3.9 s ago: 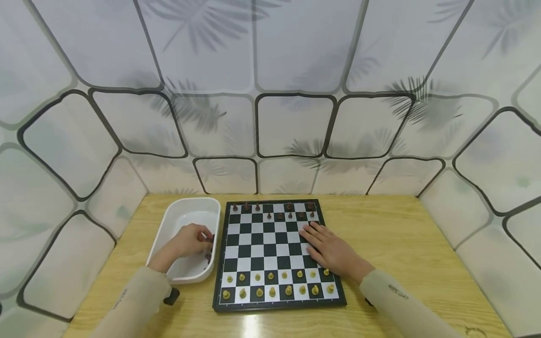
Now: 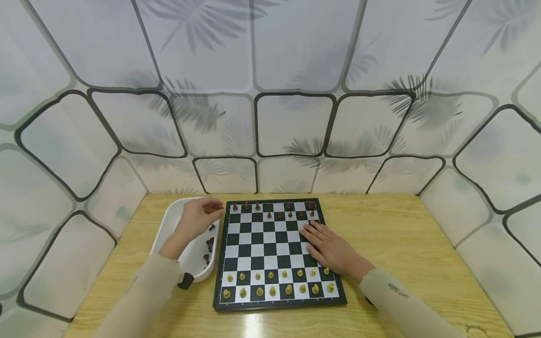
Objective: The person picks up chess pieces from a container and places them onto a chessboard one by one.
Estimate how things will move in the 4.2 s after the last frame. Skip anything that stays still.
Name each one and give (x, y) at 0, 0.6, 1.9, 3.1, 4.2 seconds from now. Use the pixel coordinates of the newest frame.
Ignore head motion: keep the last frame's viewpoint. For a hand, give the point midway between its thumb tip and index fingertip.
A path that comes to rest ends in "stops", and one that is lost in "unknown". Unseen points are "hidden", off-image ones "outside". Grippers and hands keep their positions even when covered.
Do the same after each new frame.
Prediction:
dark brown chess piece: (221, 207) (257, 195) (297, 197) (300, 202) (301, 205)
left hand: (224, 208) (259, 198) (298, 198) (303, 205) (299, 200)

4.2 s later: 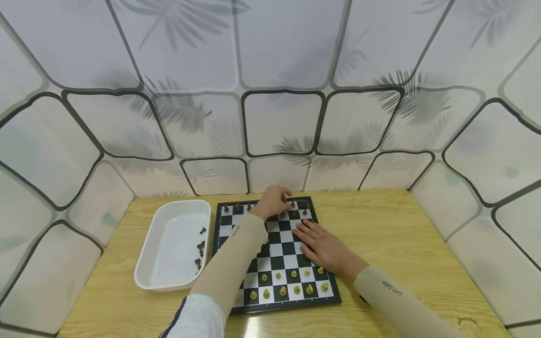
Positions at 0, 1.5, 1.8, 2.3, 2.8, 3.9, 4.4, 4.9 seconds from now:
left hand: (291, 200) (215, 197) (207, 205) (203, 218) (204, 228) (202, 226) stops

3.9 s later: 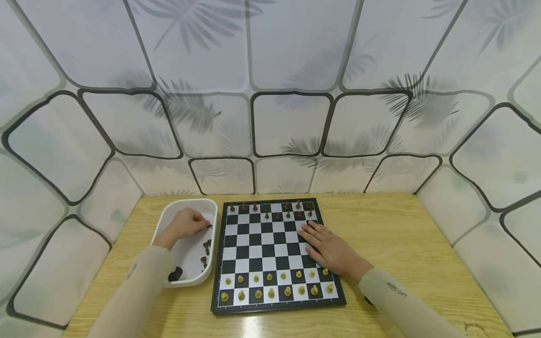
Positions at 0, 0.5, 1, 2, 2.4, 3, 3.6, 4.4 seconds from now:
dark brown chess pawn: (210, 225) (208, 226) (205, 222) (225, 200) (243, 200) (254, 209) (256, 214) (256, 215)
left hand: (208, 225) (206, 226) (207, 223) (227, 202) (244, 203) (256, 211) (257, 216) (256, 216)

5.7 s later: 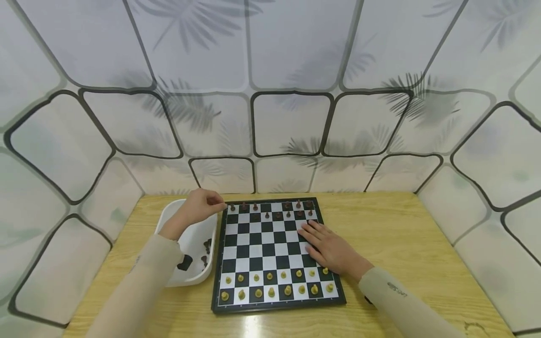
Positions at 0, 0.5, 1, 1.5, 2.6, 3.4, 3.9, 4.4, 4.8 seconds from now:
tall dark brown chess piece: (207, 243) (207, 243) (207, 242) (207, 241) (205, 247) (205, 248) (203, 250) (194, 234) (196, 221)
left hand: (225, 206) (211, 224) (211, 241) (210, 246) (210, 248) (207, 248) (202, 252) (197, 239) (201, 224)

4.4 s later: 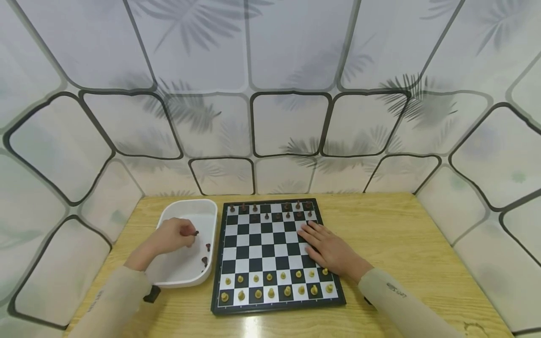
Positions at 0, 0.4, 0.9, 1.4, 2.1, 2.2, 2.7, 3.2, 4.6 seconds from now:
tall dark brown chess piece: (194, 233) (195, 219) (208, 206) (230, 197) (256, 196) (258, 197) (263, 201) (265, 205) (266, 206)
left hand: (196, 239) (200, 223) (213, 211) (235, 200) (260, 199) (261, 200) (266, 202) stops

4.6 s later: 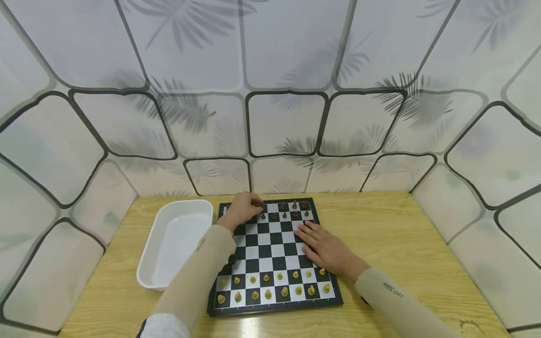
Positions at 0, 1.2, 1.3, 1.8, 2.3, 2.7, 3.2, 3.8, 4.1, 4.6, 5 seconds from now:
dark brown chess piece: (201, 261) (201, 261) (201, 261) (201, 261) (201, 261) (201, 258) (201, 258) (201, 261) (200, 261) (197, 254) (196, 235)
left hand: (262, 206) (209, 213) (205, 217) (201, 238) (204, 251) (206, 256) (205, 260) (203, 259) (201, 262) (200, 259) (202, 240)

